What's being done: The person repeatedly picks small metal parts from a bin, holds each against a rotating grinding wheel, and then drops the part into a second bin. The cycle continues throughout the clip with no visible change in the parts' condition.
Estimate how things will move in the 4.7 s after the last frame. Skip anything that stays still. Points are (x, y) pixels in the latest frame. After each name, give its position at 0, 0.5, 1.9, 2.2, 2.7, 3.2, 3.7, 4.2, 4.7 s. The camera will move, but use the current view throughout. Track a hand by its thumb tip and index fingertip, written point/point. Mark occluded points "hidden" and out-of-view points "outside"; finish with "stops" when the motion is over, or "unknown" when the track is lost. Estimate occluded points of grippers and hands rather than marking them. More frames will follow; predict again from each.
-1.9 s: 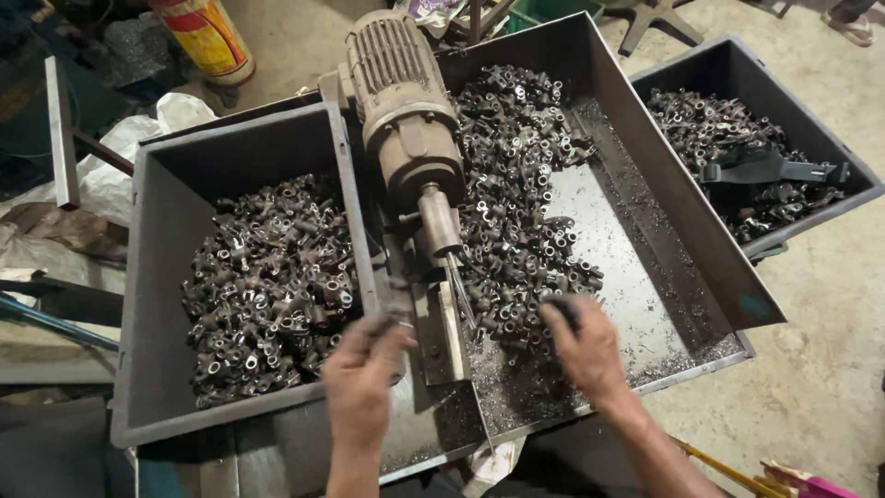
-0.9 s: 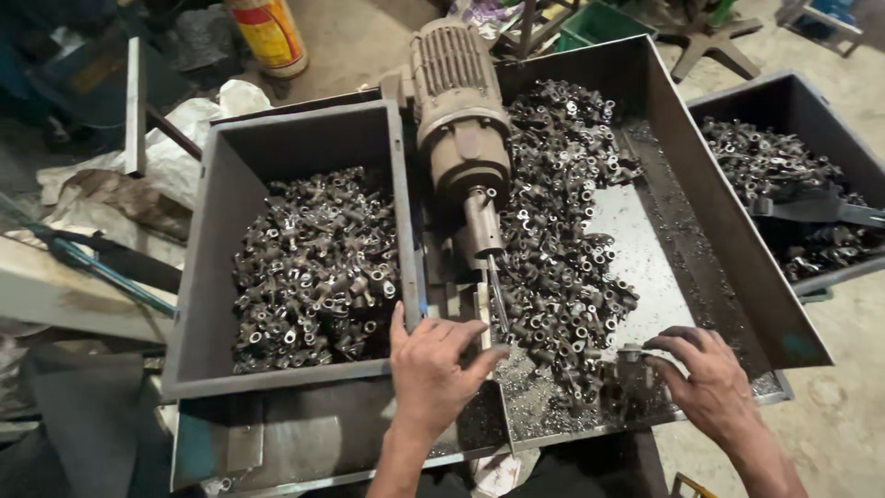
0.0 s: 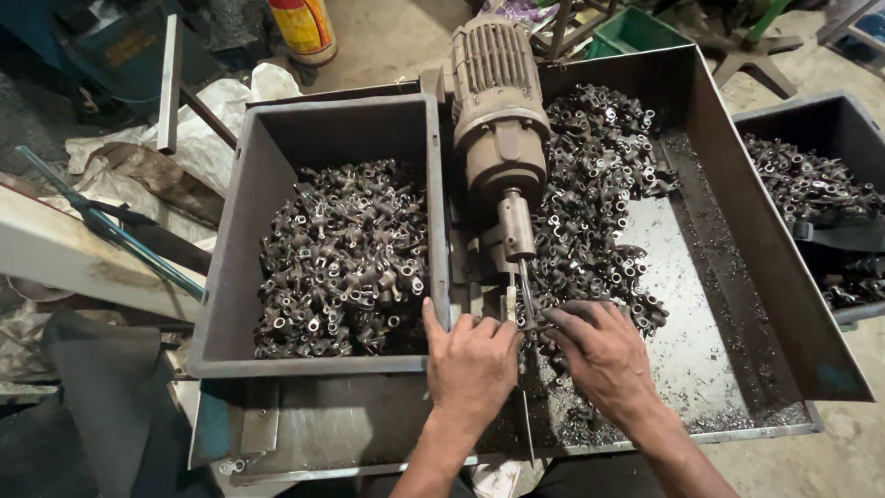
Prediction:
small metal rocker arm: hidden hidden (623, 422) (608, 412) (575, 396) (530, 348) (528, 344) (526, 339) (524, 334)
left hand: (518, 336)/(509, 329) (512, 340)/(511, 318) (475, 322)/(468, 301) (510, 335)/(500, 319) (521, 340)/(503, 320) (527, 369)/(506, 328) (517, 354)/(502, 333) (512, 350)/(499, 336) (507, 346)/(502, 330)
right hand: (555, 334)/(549, 309) (553, 325)/(551, 305) (611, 427)/(621, 422) (597, 423)/(604, 412) (569, 406)/(577, 395) (552, 342)/(551, 334) (554, 346)/(554, 340) (552, 348)/(554, 339) (548, 341)/(547, 336)

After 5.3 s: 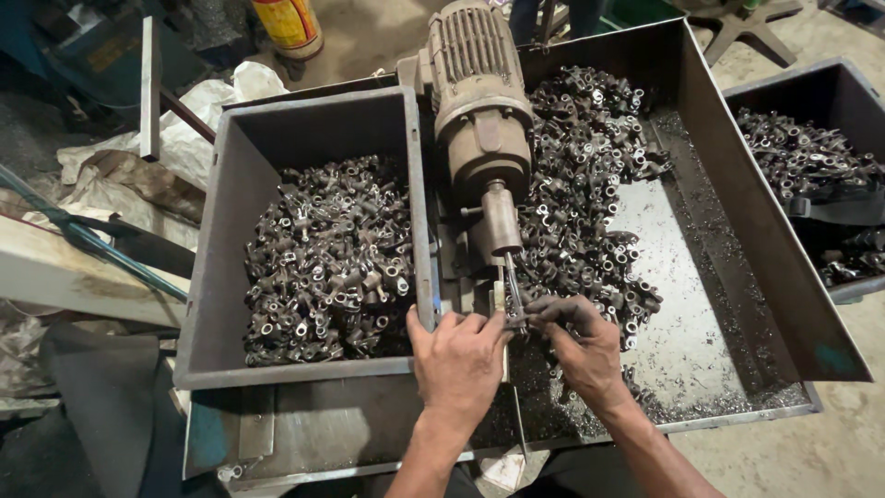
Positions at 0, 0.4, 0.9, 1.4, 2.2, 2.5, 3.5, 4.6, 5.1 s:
small metal rocker arm: hidden hidden hidden hidden hidden (578, 385) (520, 334) (534, 333) (525, 313)
left hand: (506, 336)/(501, 311) (503, 344)/(504, 304) (503, 339)/(506, 311) (503, 341)/(500, 310) (387, 304)/(401, 293) (468, 318)/(460, 300) (510, 343)/(497, 309) (510, 334)/(494, 326) (496, 331)/(503, 302)
right hand: (545, 322)/(544, 316) (539, 313)/(537, 305) (538, 315)/(534, 305) (540, 315)/(537, 309) (577, 410)/(582, 380) (569, 394)/(590, 390) (526, 334)/(525, 317) (550, 337)/(550, 322) (543, 319)/(542, 302)

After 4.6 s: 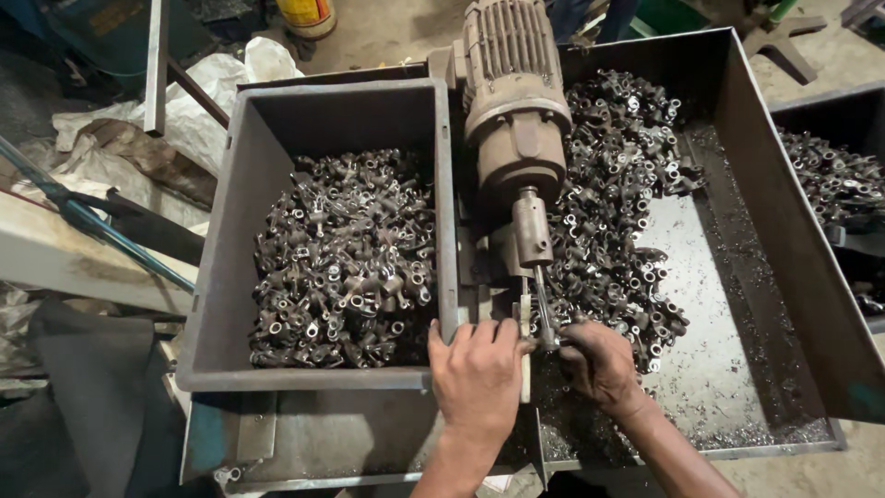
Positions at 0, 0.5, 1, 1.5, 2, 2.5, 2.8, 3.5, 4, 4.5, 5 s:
small metal rocker arm: (549, 343) (540, 321) (537, 320) (376, 261) hidden hidden hidden hidden hidden hidden hidden
small metal rocker arm: hidden hidden hidden hidden (649, 411) (662, 402) (566, 387) (512, 369) (529, 349) (542, 334) (543, 360)
left hand: (525, 343)/(510, 333) (510, 338)/(520, 309) (522, 334)/(517, 311) (402, 295)/(402, 287) outside unknown
right hand: (563, 348)/(565, 332) (556, 328)/(557, 310) (557, 323)/(553, 303) (666, 383)/(664, 364) (635, 417)/(669, 410) (655, 414)/(664, 401) (578, 399)/(570, 370) (536, 371)/(534, 354) (553, 351)/(550, 332) (564, 334)/(563, 313) (565, 359)/(561, 330)

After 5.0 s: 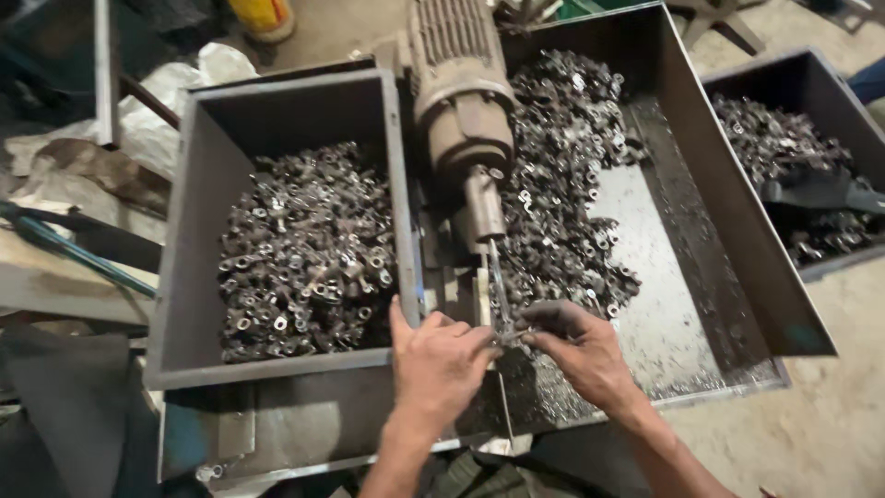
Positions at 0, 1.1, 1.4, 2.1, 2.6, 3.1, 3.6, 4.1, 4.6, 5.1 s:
small metal rocker arm: hidden (533, 361) (507, 338) (505, 336) (505, 327) (505, 325) (502, 313) (499, 307) (493, 317) (339, 288)
left hand: (494, 348)/(489, 329) (504, 368)/(483, 326) (499, 354)/(483, 324) (495, 345)/(478, 328) (494, 336)/(479, 322) (492, 336)/(482, 313) (489, 329)/(482, 304) (489, 326)/(481, 299) (483, 332)/(471, 307) (338, 297)/(359, 298)
right hand: (532, 335)/(527, 308) (550, 372)/(544, 342) (531, 339)/(518, 319) (529, 337)/(517, 322) (525, 330)/(517, 315) (524, 327)/(516, 312) (518, 318)/(511, 303) (515, 312)/(511, 299) (507, 319)/(502, 306) (581, 375)/(608, 373)

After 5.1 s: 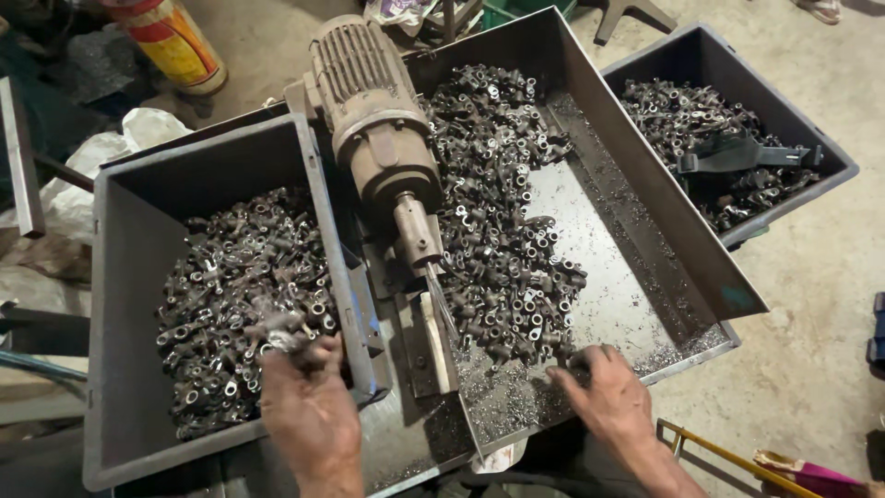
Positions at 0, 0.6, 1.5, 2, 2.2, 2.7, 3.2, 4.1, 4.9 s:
small metal rocker arm: hidden (536, 349) (462, 342) (462, 335) (466, 332) (453, 320) hidden hidden hidden
small metal rocker arm: hidden hidden hidden hidden hidden hidden (554, 355) (474, 336) (463, 333)
left hand: (283, 349)/(307, 344) (476, 384)/(438, 334) (453, 353)/(437, 340) (449, 352)/(435, 332) (446, 354)/(441, 334) (441, 344)/(435, 322) (369, 347)/(370, 340) (459, 354)/(450, 343) (445, 351)/(442, 338)
right hand: (551, 371)/(576, 364) (552, 356)/(551, 341) (483, 338)/(479, 321) (478, 325)/(476, 320) (479, 323)/(476, 321) (467, 310)/(463, 303) (529, 361)/(548, 345) (497, 311)/(491, 337) (473, 300)/(477, 336)

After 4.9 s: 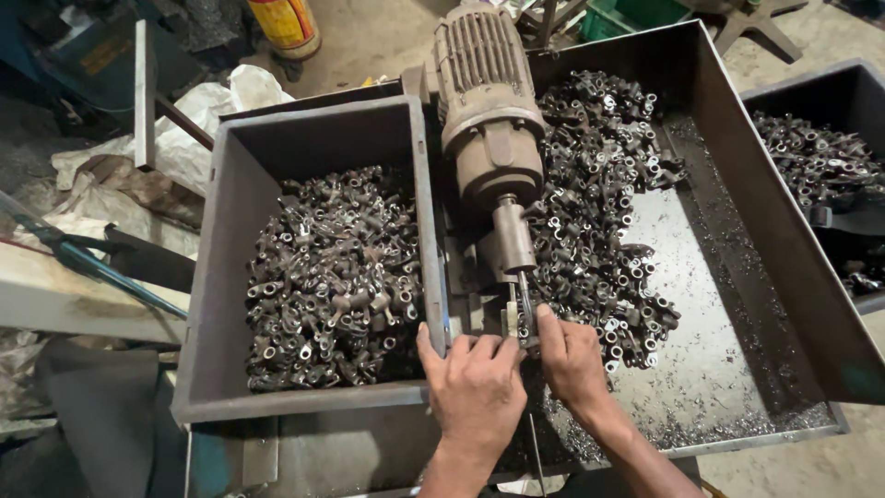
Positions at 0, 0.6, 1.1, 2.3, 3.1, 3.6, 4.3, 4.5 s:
small metal rocker arm: (531, 342) (531, 329) (523, 319) hidden hidden hidden hidden hidden
small metal rocker arm: hidden hidden hidden (572, 360) (530, 333) (527, 332) (518, 331) (521, 364)
left hand: (514, 357)/(514, 343) (513, 344)/(512, 331) (517, 343)/(507, 321) (543, 366)/(525, 344) (515, 355)/(515, 342) (516, 344)/(511, 337) (509, 340)/(502, 329) (508, 368)/(503, 357)
right hand: (545, 311)/(540, 347) (542, 298)/(525, 327) (534, 288)/(516, 316) (595, 369)/(596, 351) (540, 311)/(540, 355) (535, 301)/(507, 320) (528, 298)/(504, 323) (535, 329)/(513, 370)

